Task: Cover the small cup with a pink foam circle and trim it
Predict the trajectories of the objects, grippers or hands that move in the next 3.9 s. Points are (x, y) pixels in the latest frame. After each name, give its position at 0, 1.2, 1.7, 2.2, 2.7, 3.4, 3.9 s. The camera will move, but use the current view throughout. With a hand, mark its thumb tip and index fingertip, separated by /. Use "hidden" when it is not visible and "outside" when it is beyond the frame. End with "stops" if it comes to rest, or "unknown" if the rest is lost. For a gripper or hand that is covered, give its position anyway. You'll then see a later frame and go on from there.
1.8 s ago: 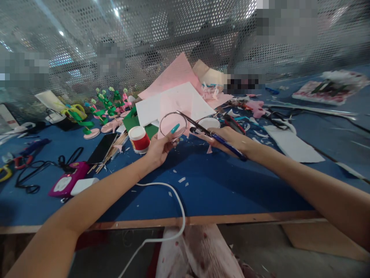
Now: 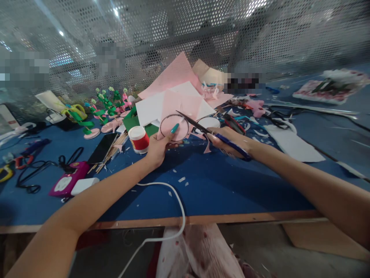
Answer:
left hand: (177, 130)/(174, 131) (174, 130)/(170, 126) (173, 129)/(169, 124) (176, 131)/(171, 127) (176, 130)/(171, 127) stops

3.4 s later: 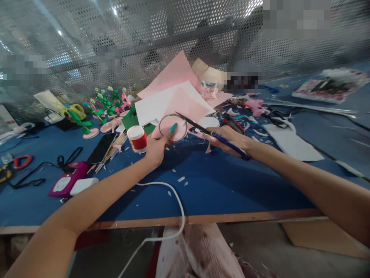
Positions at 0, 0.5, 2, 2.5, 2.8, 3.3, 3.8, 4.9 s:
right hand: (200, 137)/(213, 143) (200, 138)/(211, 142) (200, 142)/(206, 144) (200, 142)/(205, 145) (199, 142)/(204, 143) (200, 141)/(207, 145) (200, 141)/(209, 145) (198, 142)/(206, 146)

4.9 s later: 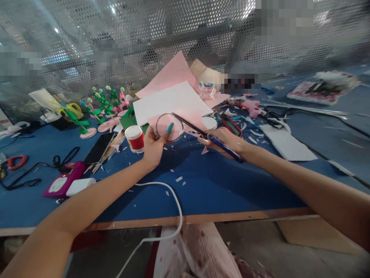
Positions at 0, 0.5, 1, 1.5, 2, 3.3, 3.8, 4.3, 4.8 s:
pink foam sheet: (181, 119) (181, 120) (180, 127) (179, 127) (180, 128) (176, 135) stops
left hand: (172, 129)/(163, 126) (175, 132)/(162, 128) (175, 133)/(163, 128) (175, 132)/(163, 128) (178, 134)/(166, 128) (173, 131)/(166, 125) stops
right hand: (196, 143)/(204, 146) (197, 142)/(207, 147) (198, 141)/(211, 144) (198, 141)/(211, 144) (196, 143)/(208, 145) (201, 137)/(212, 142) (203, 138)/(212, 143) (201, 136)/(213, 142) (200, 138)/(211, 143)

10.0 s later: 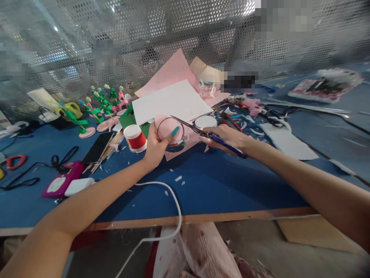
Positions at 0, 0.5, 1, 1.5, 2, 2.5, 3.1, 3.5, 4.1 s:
left hand: (175, 131)/(164, 120) (174, 130)/(160, 123) (175, 130)/(162, 124) (177, 132)/(163, 125) (177, 131)/(162, 125) (171, 128)/(162, 124) (171, 128)/(160, 126) (173, 128)/(162, 127) (176, 131)/(164, 127)

